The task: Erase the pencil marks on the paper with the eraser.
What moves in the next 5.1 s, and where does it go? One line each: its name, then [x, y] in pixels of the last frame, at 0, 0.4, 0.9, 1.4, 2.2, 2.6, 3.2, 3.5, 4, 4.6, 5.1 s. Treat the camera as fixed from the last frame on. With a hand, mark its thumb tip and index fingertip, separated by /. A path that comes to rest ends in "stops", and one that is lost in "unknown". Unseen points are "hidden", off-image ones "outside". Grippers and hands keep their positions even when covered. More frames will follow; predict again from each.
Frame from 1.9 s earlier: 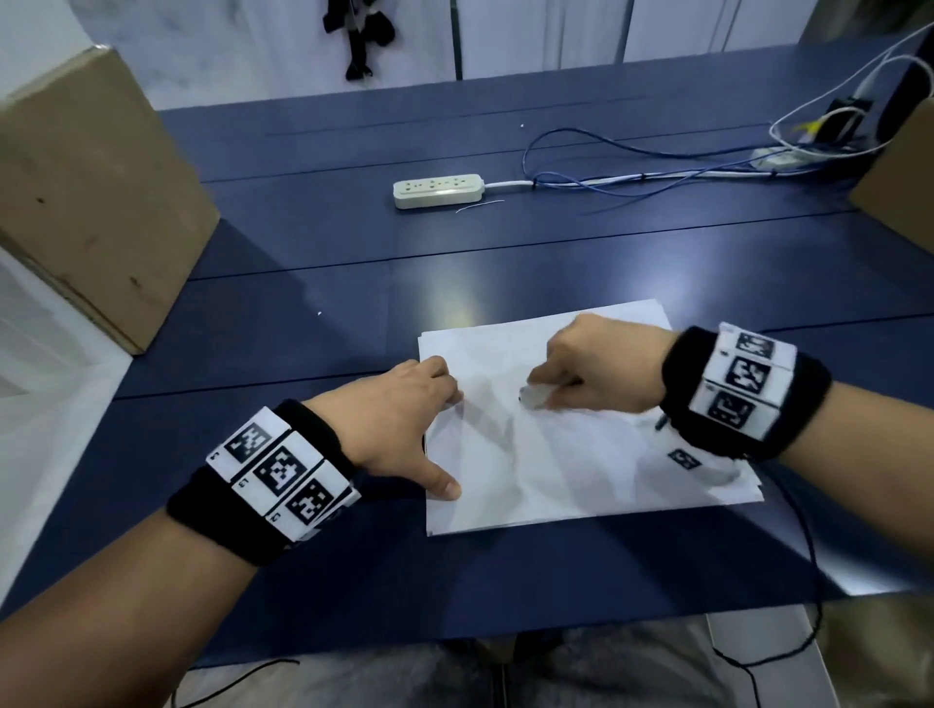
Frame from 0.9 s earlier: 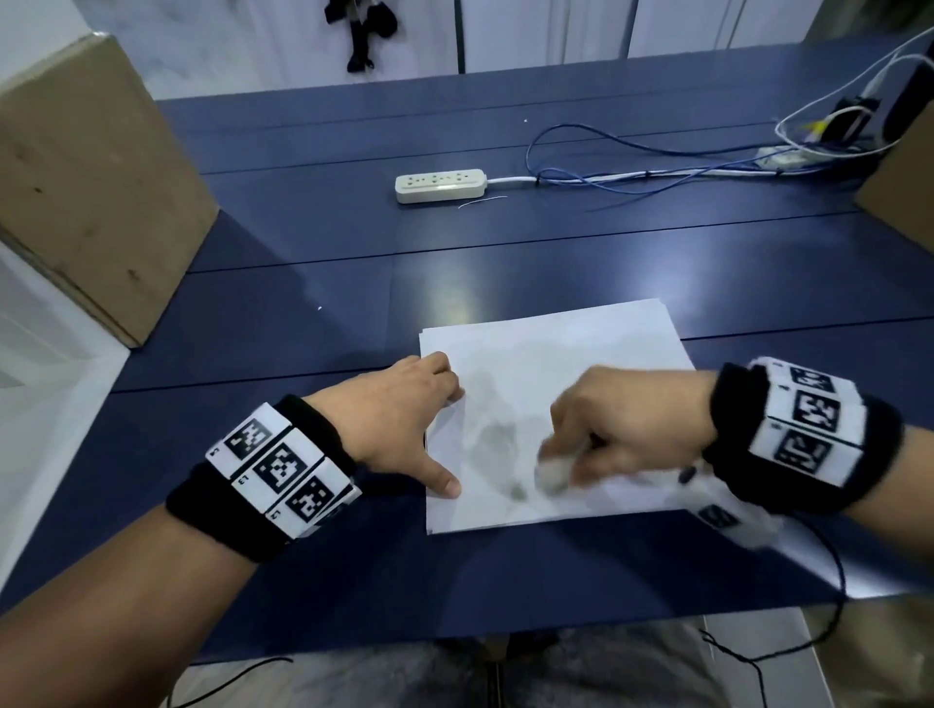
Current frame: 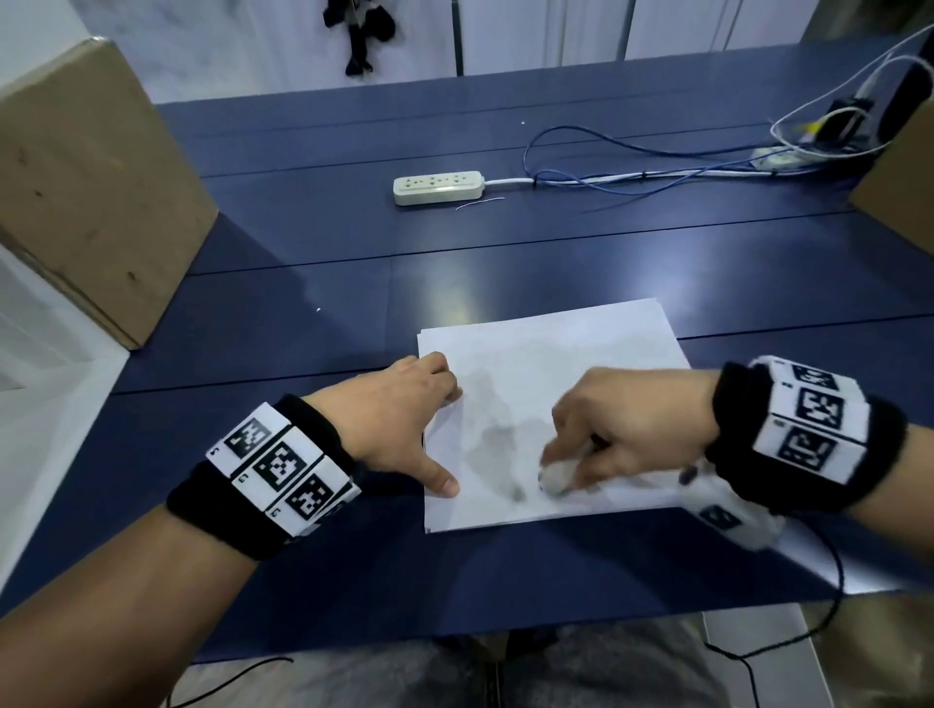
small white eraser: [556, 476] [546, 432] [567, 478] [568, 470] [564, 472] [567, 466] [559, 420] [577, 474] [567, 452] [563, 389] [566, 437]
right hand: [561, 474]/[537, 464] [555, 434]/[543, 428] [556, 477]/[549, 470] [560, 477]/[549, 467] [558, 476]/[550, 469] [564, 466]/[571, 458] [557, 427]/[562, 424] [572, 483]/[554, 471] [564, 451]/[554, 448] [560, 390]/[582, 393] [571, 438]/[560, 433]

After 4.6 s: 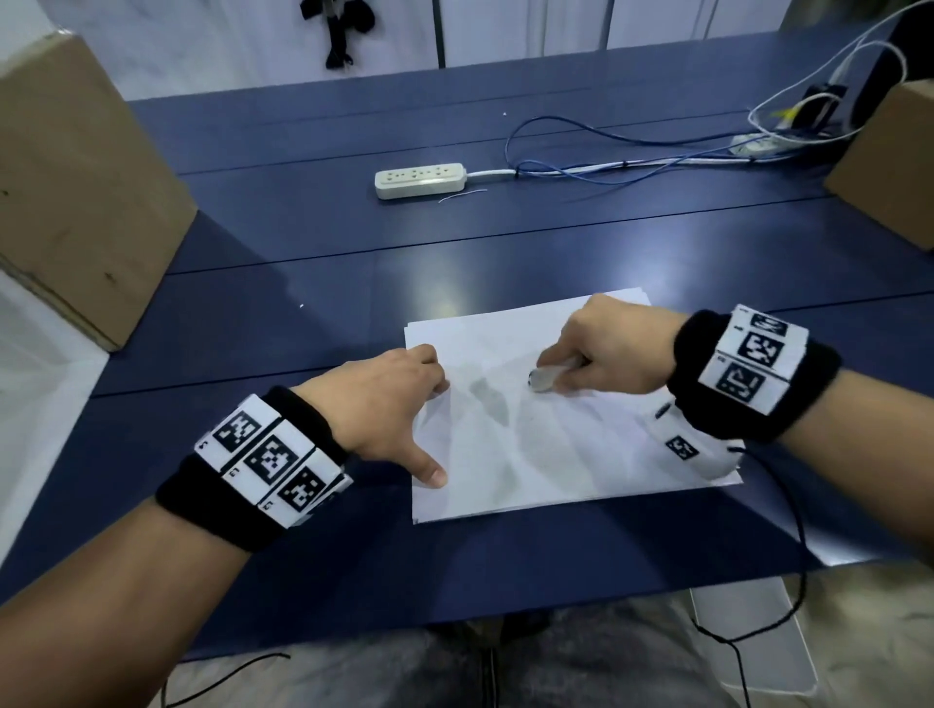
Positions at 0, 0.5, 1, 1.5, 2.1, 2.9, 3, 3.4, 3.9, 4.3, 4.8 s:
small white eraser: [546, 378] [550, 426] [564, 444] [561, 398] [566, 424] [566, 407] [577, 453] [579, 463] [580, 449] [571, 453] [577, 435]
right hand: [543, 379]/[564, 382] [554, 426]/[544, 422] [562, 452]/[550, 446] [556, 399]/[550, 393] [572, 426]/[570, 420] [573, 415]/[560, 412] [577, 461]/[553, 456] [580, 467]/[558, 461] [579, 456]/[552, 448] [577, 456]/[548, 451] [576, 435]/[568, 434]

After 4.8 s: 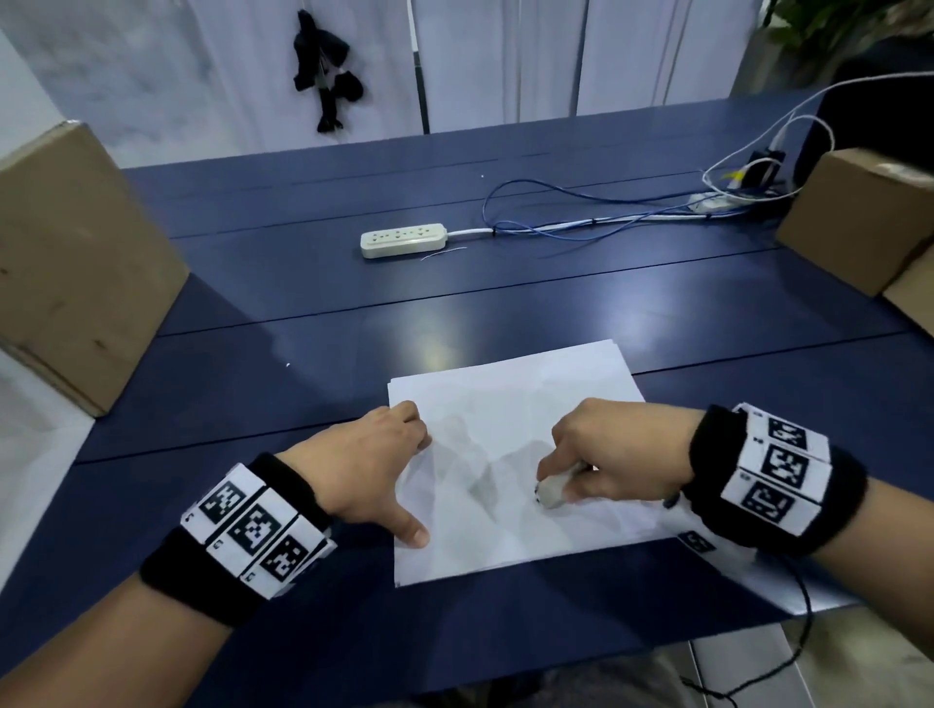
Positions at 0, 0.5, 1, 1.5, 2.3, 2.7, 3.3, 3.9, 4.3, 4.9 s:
small white eraser: [553, 489] [554, 488] [562, 370] [559, 400] [558, 397] [565, 404] [553, 370] [563, 393] [563, 403] [563, 391]
left hand: [433, 541]/[429, 446] [468, 461]/[456, 403] [525, 432]/[509, 386] [520, 435]/[504, 393] [521, 435]/[507, 391] [520, 436]/[500, 393] stops
right hand: [552, 489]/[545, 487] [567, 491]/[536, 487] [569, 377]/[550, 362] [570, 402]/[552, 397] [569, 404]/[549, 397] [573, 405]/[565, 404] [558, 382]/[550, 377] [572, 399]/[560, 392] [570, 401]/[550, 393] [571, 396]/[553, 388]

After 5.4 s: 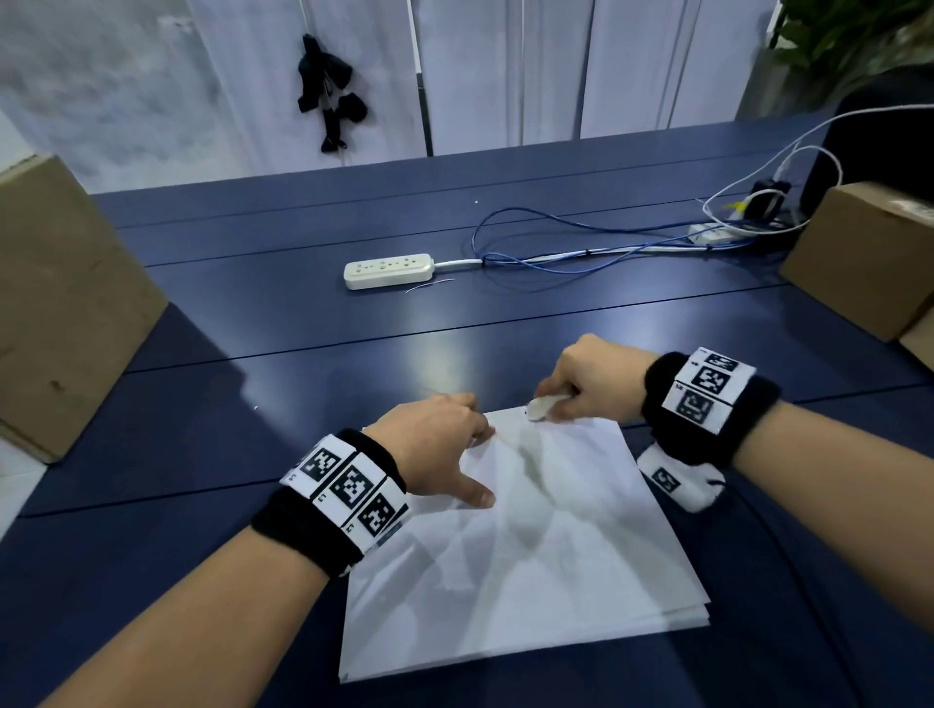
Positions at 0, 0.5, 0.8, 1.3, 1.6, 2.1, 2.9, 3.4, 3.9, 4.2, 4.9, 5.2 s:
small white eraser: [541, 407] [548, 420] [546, 414] [544, 404] [549, 454] [550, 412] [551, 414] [550, 407] [552, 417] [549, 414] [569, 478] [559, 422]
left hand: [492, 500]/[475, 448] [491, 499]/[476, 447] [492, 500]/[473, 448] [491, 499]/[474, 447] [493, 501]/[477, 451] [493, 501]/[478, 446] [494, 499]/[479, 446] [493, 500]/[478, 445] [494, 500]/[482, 442] [492, 500]/[477, 445] [494, 498]/[503, 424] [495, 498]/[505, 430]
right hand: [543, 416]/[531, 408] [554, 424]/[542, 417] [550, 425]/[542, 416] [544, 412]/[537, 408] [556, 459]/[542, 451] [550, 418]/[544, 410] [552, 425]/[545, 418] [554, 412]/[539, 407] [557, 423]/[543, 414] [554, 424]/[536, 413] [573, 487]/[548, 471] [567, 431]/[544, 417]

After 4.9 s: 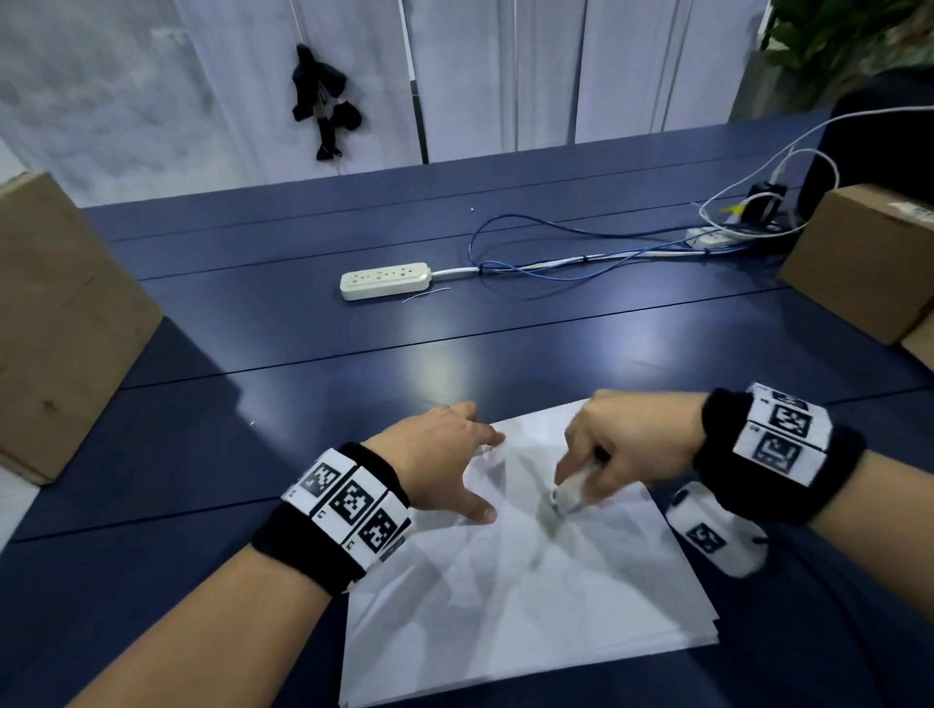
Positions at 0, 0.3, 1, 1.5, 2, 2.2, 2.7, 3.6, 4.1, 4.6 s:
small white eraser: [571, 492] [559, 434] [550, 433] [555, 413] [566, 436] [576, 464] [558, 422] [559, 410] [566, 413] [579, 465]
right hand: [575, 501]/[549, 485] [568, 443]/[545, 429] [555, 447]/[540, 436] [557, 418]/[543, 409] [575, 446]/[555, 434] [580, 471]/[560, 454] [558, 431]/[547, 420] [561, 417]/[551, 410] [569, 419]/[555, 413] [588, 472]/[564, 457]

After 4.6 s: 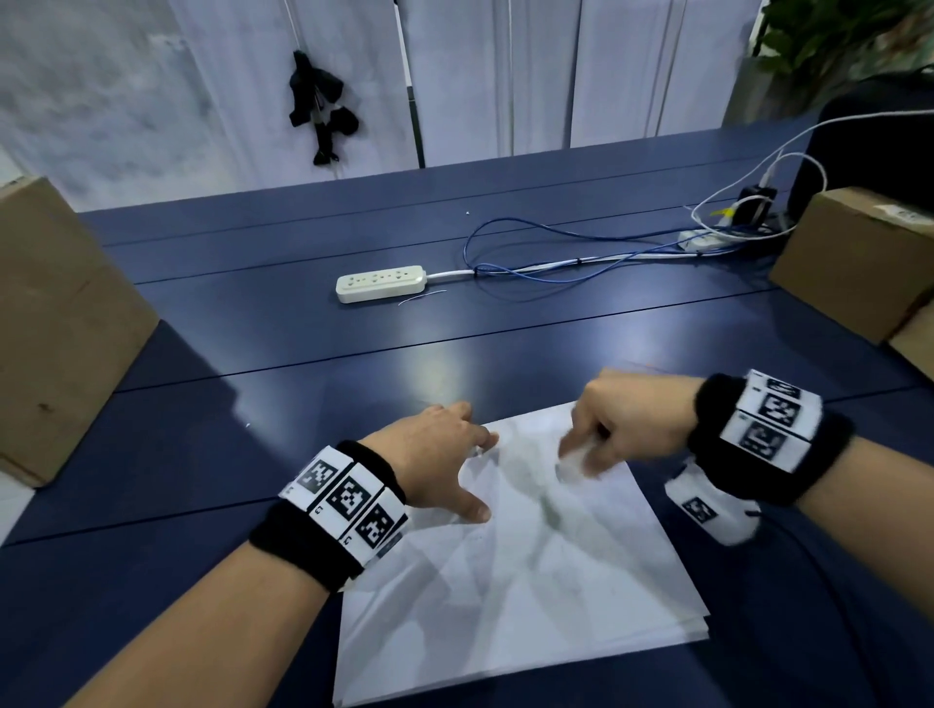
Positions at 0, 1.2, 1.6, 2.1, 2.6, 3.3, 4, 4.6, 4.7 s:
small white eraser: [572, 464] [570, 423] [562, 411] [572, 438] [581, 474] [570, 407] [571, 435] [575, 428] [598, 485]
right hand: [581, 470]/[558, 456] [576, 432]/[559, 423] [562, 420]/[553, 412] [582, 452]/[556, 439] [588, 478]/[564, 464] [568, 420]/[554, 410] [574, 447]/[557, 434] [581, 439]/[560, 428] [604, 492]/[572, 479]

